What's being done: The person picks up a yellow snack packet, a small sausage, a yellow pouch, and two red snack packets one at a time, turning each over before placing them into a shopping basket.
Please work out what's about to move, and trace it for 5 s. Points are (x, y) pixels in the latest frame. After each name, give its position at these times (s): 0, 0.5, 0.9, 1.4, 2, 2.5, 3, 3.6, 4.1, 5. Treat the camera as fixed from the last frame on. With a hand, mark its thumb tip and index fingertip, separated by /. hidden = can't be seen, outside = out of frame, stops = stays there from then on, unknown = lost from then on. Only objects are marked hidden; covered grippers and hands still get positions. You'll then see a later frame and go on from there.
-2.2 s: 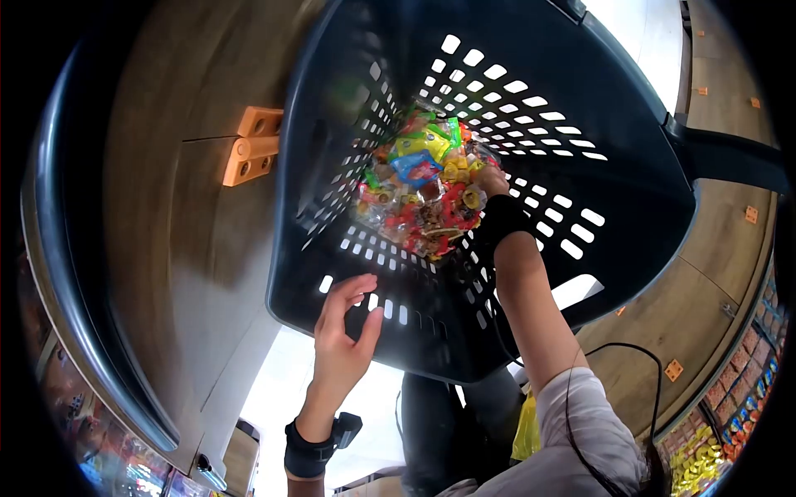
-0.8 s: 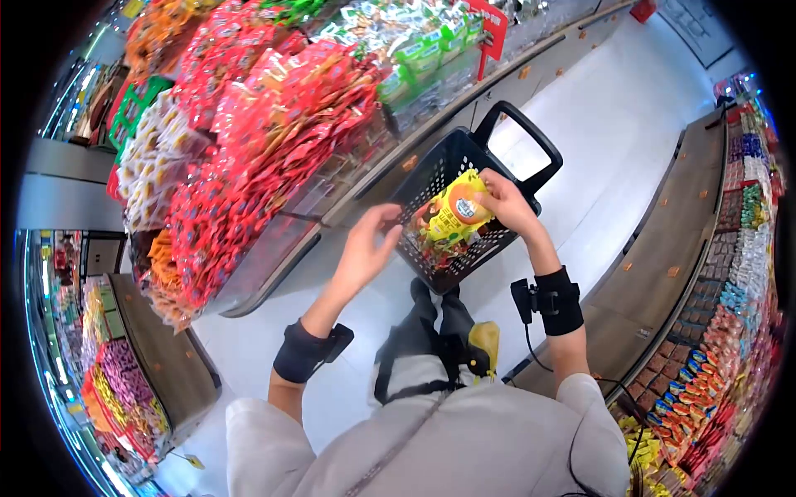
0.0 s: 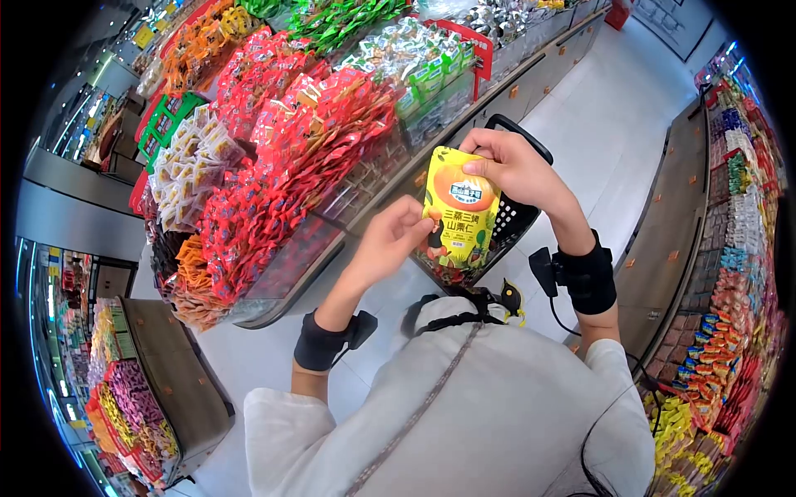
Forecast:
yellow snack pouch: (463, 207) (439, 176) (446, 179) (447, 179) (446, 181) (448, 179) (454, 177) (421, 184) (457, 172) (668, 202)
left hand: (431, 223)/(428, 227) (412, 202)/(408, 211) (415, 206)/(415, 197) (417, 202)/(412, 178) (417, 207)/(413, 180) (418, 204)/(415, 178) (437, 221)/(420, 173) (424, 218)/(410, 181) (425, 194)/(456, 186) (654, 200)/(646, 195)
right hand: (465, 167)/(465, 163) (467, 202)/(453, 182) (468, 210)/(456, 188) (469, 210)/(458, 187) (467, 210)/(455, 187) (468, 208)/(458, 187) (470, 200)/(462, 183) (441, 216)/(443, 168) (510, 174)/(516, 159) (686, 199)/(683, 199)

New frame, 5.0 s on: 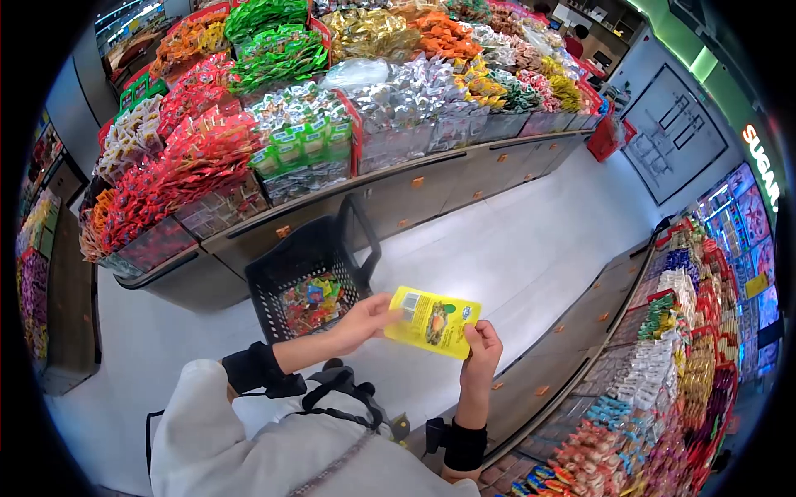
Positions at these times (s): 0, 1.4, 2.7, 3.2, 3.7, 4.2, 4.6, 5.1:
yellow snack pouch: (433, 322) (582, 145) (577, 94) (584, 87) (590, 78) (582, 65) (566, 53) (554, 55)
left hand: (400, 312)/(406, 306) (573, 154)/(580, 147) (574, 92)/(571, 91) (584, 87)/(579, 84) (588, 81)/(586, 77) (570, 65)/(568, 62) (556, 63)/(553, 60) (556, 65)/(553, 62)
right hand: (468, 326)/(465, 326) (581, 152)/(577, 150) (580, 95)/(575, 96) (587, 89)/(583, 88) (591, 80)/(588, 77) (586, 65)/(584, 62) (570, 53)/(567, 50) (557, 54)/(553, 49)

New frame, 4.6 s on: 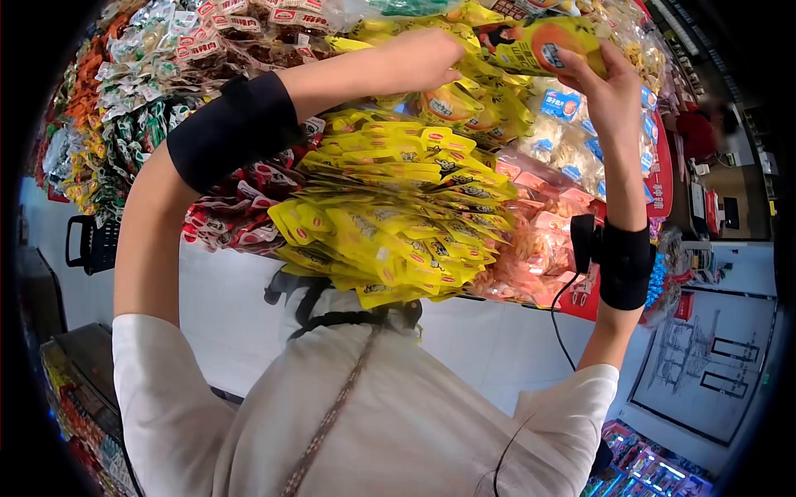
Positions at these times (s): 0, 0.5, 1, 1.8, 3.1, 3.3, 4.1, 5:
yellow snack pouch: (540, 46) (491, 39) (472, 37) (460, 38) (422, 40) (420, 44) hidden hidden
left hand: (452, 75)/(455, 57) (437, 82)/(446, 66) (437, 77)/(444, 63) (426, 29)/(425, 35) (375, 75)/(384, 70) (379, 85)/(386, 82) (387, 70)/(393, 68) (189, 200)/(179, 170)
right hand: (565, 52)/(567, 40) (503, 39)/(509, 18) (482, 38)/(477, 19) (463, 37)/(458, 12) (429, 59)/(426, 52) (428, 53)/(425, 43) (458, 94)/(462, 87) (446, 153)/(450, 121)

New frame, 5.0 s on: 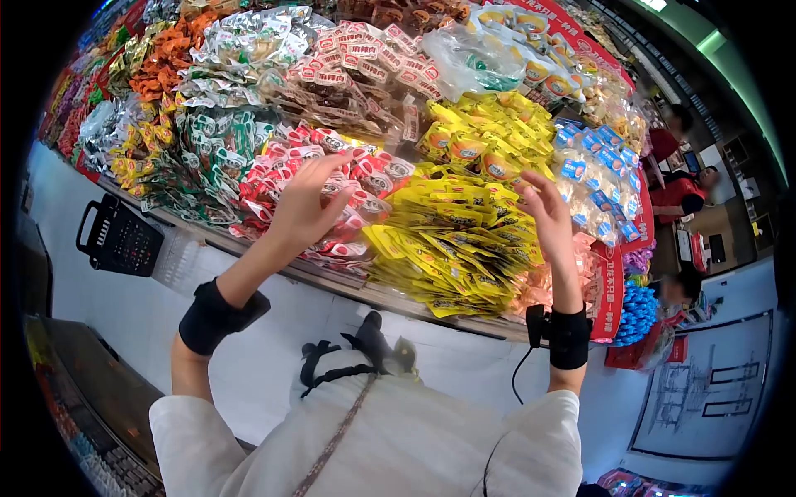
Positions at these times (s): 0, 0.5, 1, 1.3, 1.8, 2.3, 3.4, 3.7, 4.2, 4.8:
left hand: (349, 186)/(348, 160) (284, 270)/(282, 245) (188, 321)/(177, 302) (146, 340)/(137, 325) (107, 320)/(100, 312) (83, 305)/(80, 302) (42, 297)/(41, 294) (39, 274)/(39, 271) (39, 246)/(40, 241) (41, 238)/(42, 233)
right hand: (528, 190)/(525, 173) (410, 279)/(402, 255) (267, 298)/(263, 278) (188, 297)/(188, 287) (121, 264)/(123, 265) (96, 251)/(97, 256) (48, 255)/(49, 258) (48, 238)/(50, 240) (49, 224)/(52, 225) (60, 243)/(63, 243)

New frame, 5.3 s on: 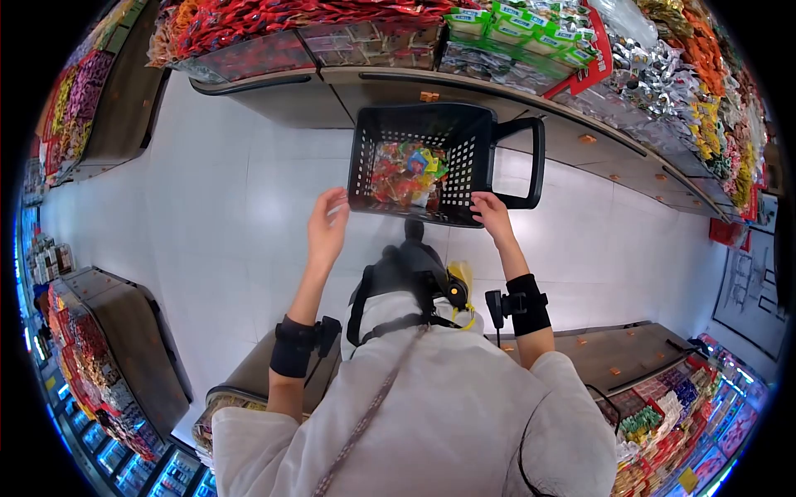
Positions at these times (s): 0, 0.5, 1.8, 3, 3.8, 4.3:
red snack packet with clear window: hidden hidden hidden hidden (396, 178) (405, 155)
left hand: (345, 205)/(340, 191) (365, 182)/(362, 169) (366, 175)/(366, 166) (357, 161)/(360, 152) (361, 161)/(361, 156) (367, 155)/(369, 146)
right hand: (476, 198)/(472, 195) (464, 190)/(460, 188) (415, 193)/(415, 192) (404, 175)/(407, 174) (395, 176)/(397, 174) (410, 150)/(413, 150)

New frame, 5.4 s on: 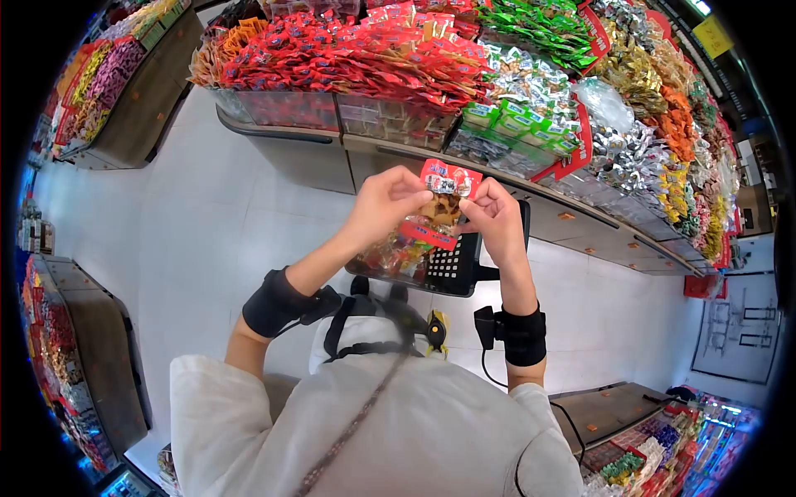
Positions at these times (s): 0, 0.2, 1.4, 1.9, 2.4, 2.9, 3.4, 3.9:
red snack packet with clear window: (440, 204) (444, 208) (440, 193) (454, 201) (475, 216) (476, 211) (422, 214) (257, 262)
left hand: (426, 195)/(423, 191) (427, 194)/(424, 193) (426, 200)/(434, 187) (437, 210)/(445, 195) (457, 226)/(464, 211) (465, 230)/(461, 207) (401, 248)/(400, 211) (233, 307)/(236, 261)
right hand: (463, 200)/(471, 201) (467, 203)/(474, 203) (464, 196)/(473, 175) (479, 204)/(482, 187) (498, 219)/(484, 197) (497, 208)/(476, 191) (454, 213)/(450, 202) (292, 259)/(289, 245)

